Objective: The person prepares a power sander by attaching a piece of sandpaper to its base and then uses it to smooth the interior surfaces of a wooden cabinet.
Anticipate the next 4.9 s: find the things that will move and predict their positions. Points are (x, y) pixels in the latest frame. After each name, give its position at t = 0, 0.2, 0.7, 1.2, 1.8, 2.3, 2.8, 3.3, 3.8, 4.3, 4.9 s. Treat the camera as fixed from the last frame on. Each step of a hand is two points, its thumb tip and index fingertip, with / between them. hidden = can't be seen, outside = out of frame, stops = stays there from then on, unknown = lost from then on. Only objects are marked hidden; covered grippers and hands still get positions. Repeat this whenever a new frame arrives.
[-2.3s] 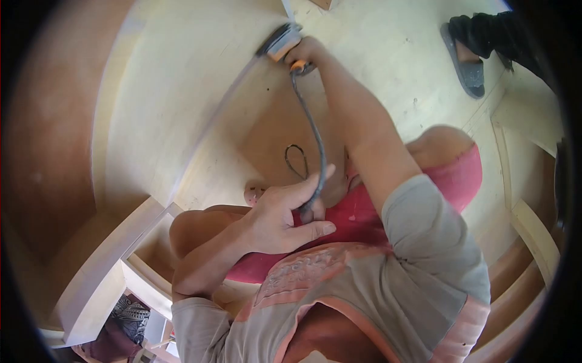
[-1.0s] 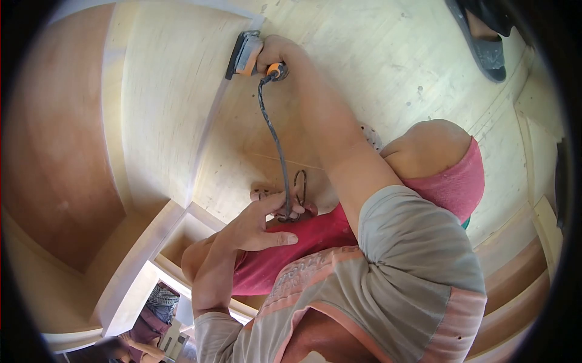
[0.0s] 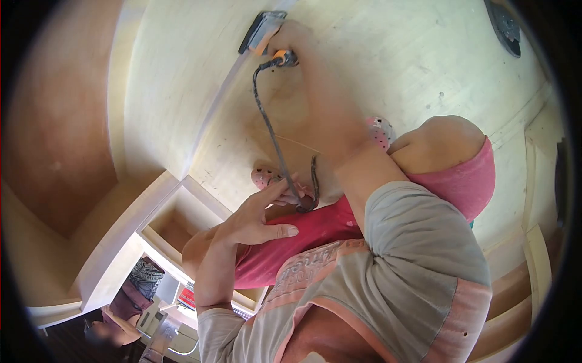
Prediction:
grey and orange corded power sander: (268, 38) (282, 21) (291, 13) (287, 17) (268, 40) (271, 38) (278, 26) (280, 23) (257, 52) (274, 33) (284, 20)
left hand: (297, 232)/(297, 175) (296, 236)/(292, 180) (301, 237)/(299, 177) (299, 234)/(298, 178) (296, 229)/(294, 176) (298, 229)/(296, 176) (298, 235)/(300, 183) (299, 237)/(300, 184) (298, 235)/(298, 182) (299, 237)/(302, 181) (293, 197)/(292, 162)
right hand: (273, 53)/(279, 45) (285, 33)/(295, 26) (299, 29)/(302, 20) (294, 35)/(297, 25) (276, 56)/(280, 47) (279, 55)/(281, 43) (287, 41)/(291, 31) (284, 40)/(289, 25) (265, 68)/(267, 57) (283, 52)/(287, 44) (287, 32)/(295, 29)

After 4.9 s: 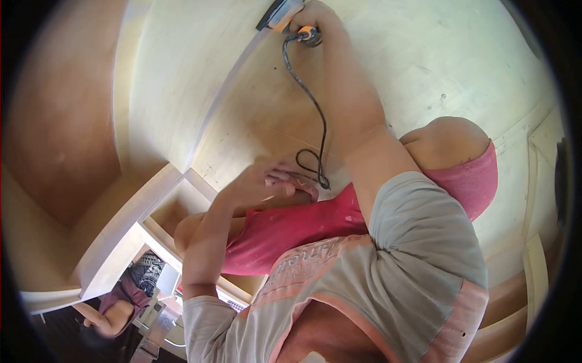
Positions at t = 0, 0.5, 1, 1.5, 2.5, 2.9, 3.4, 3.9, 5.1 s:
grey and orange corded power sander: (287, 18) (253, 58) (272, 36) (251, 67) (276, 35) (299, 9) (266, 45) (249, 68) (268, 44)
left hand: (290, 192)/(291, 158) (247, 73)/(263, 80) (273, 47)/(283, 43) (250, 64)/(268, 63) (285, 26)/(292, 31) (310, 6)/(319, 10) (263, 52)/(273, 48) (253, 67)/(260, 67) (288, 71)/(282, 44)
right hand: (290, 31)/(298, 27) (254, 76)/(262, 66) (274, 47)/(282, 38) (254, 72)/(266, 57) (282, 38)/(288, 35) (310, 7)/(314, 11) (273, 43)/(278, 48) (254, 64)/(259, 69) (276, 47)/(283, 37)

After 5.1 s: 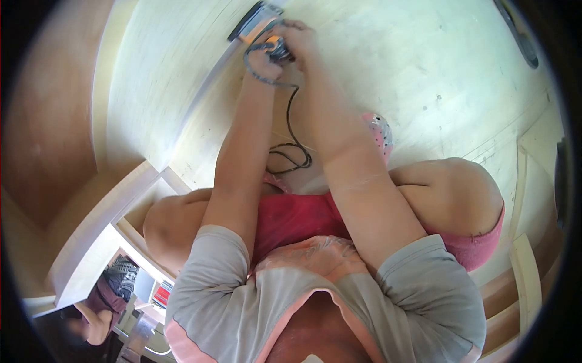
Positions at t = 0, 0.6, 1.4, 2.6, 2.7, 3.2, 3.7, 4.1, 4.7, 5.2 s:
grey and orange corded power sander: (264, 30) (227, 72) (231, 71) (262, 65) (270, 58) (275, 39) (255, 49) (264, 40) (220, 87) (237, 61)
left hand: (283, 60)/(279, 31) (234, 81)/(239, 70) (243, 81)/(245, 68) (264, 76)/(273, 72) (272, 67)/(280, 68) (235, 63)/(250, 69) (250, 68)/(268, 66) (260, 60)/(268, 57) (224, 108)/(228, 102) (238, 83)/(245, 76)
right hand: (272, 34)/(279, 26) (226, 85)/(234, 77) (236, 82)/(241, 74) (259, 72)/(264, 71) (270, 63)/(275, 57) (270, 51)/(278, 35) (250, 62)/(268, 39) (257, 56)/(270, 40) (221, 104)/(234, 83) (237, 78)/(255, 62)

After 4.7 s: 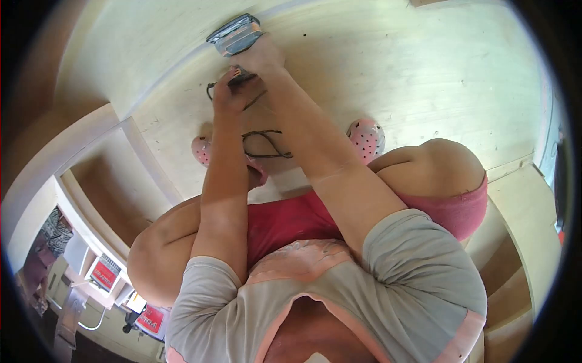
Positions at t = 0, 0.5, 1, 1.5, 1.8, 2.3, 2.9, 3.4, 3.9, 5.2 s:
grey and orange corded power sander: (239, 44) (276, 25) (291, 17) (314, 15) (276, 28) (230, 51) (277, 29) (232, 54) (217, 57) (300, 19)
left hand: (233, 68)/(238, 64) (265, 48)/(275, 44) (278, 42)/(286, 40) (300, 28)/(321, 38) (262, 44)/(287, 42) (214, 65)/(234, 60) (268, 42)/(287, 45) (220, 71)/(232, 68) (210, 76)/(228, 71) (294, 33)/(309, 37)
right hand: (236, 63)/(257, 45) (270, 42)/(291, 34) (290, 35)/(310, 22) (306, 30)/(320, 26) (266, 41)/(278, 33) (224, 69)/(238, 56) (270, 37)/(286, 36) (223, 65)/(244, 51) (207, 76)/(225, 59) (291, 26)/(305, 26)

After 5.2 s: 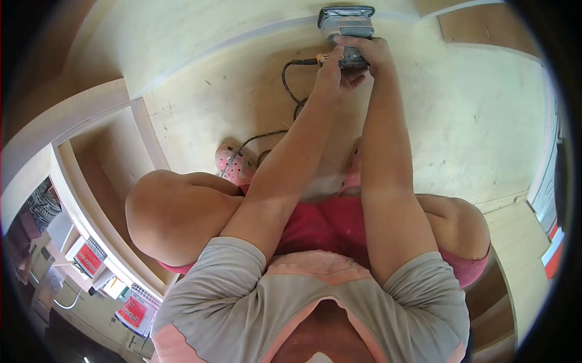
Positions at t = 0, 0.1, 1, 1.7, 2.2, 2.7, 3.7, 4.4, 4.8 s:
grey and orange corded power sander: (346, 34) (340, 33) (387, 31) (379, 30) (280, 41) (230, 58) (246, 54) (291, 40) (301, 39)
left hand: (338, 45)/(349, 53) (332, 49)/(345, 55) (369, 68)/(371, 73) (367, 72)/(368, 78) (276, 56)/(294, 59) (234, 74)/(244, 71) (237, 72)/(250, 70) (296, 58)/(306, 63) (302, 57)/(311, 63)
right hand: (339, 39)/(348, 41) (330, 41)/(341, 40) (380, 42)/(386, 40) (374, 38)/(378, 35) (271, 50)/(284, 46) (224, 76)/(231, 71) (236, 65)/(247, 57) (278, 53)/(296, 47) (290, 51)/(307, 46)

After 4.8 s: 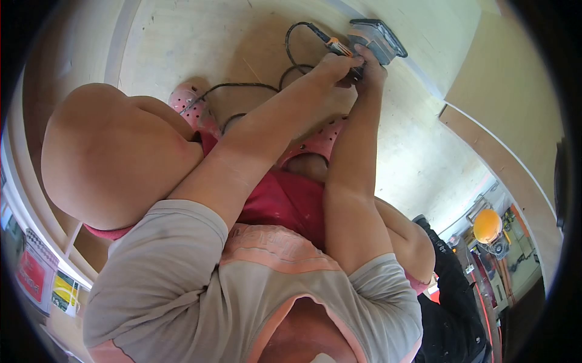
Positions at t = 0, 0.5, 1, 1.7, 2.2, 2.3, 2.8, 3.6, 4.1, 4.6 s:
grey and orange corded power sander: (371, 47) (371, 46) (322, 12) (349, 30) outside outside outside outside outside outside
left hand: (361, 59)/(357, 66) (358, 60)/(356, 67) (307, 25)/(309, 32) (337, 45)/(336, 53) (266, 2)/(278, 14) outside/(254, 7) (271, 5)/(278, 19) outside/(232, 1) (268, 3)/(273, 13) outside/(241, 2)
right hand: (359, 48)/(363, 51) (357, 48)/(362, 51) (303, 18)/(311, 19) (333, 32)/(341, 32) outside outside (273, 2)/(287, 2) outside outside/(281, 3) outside

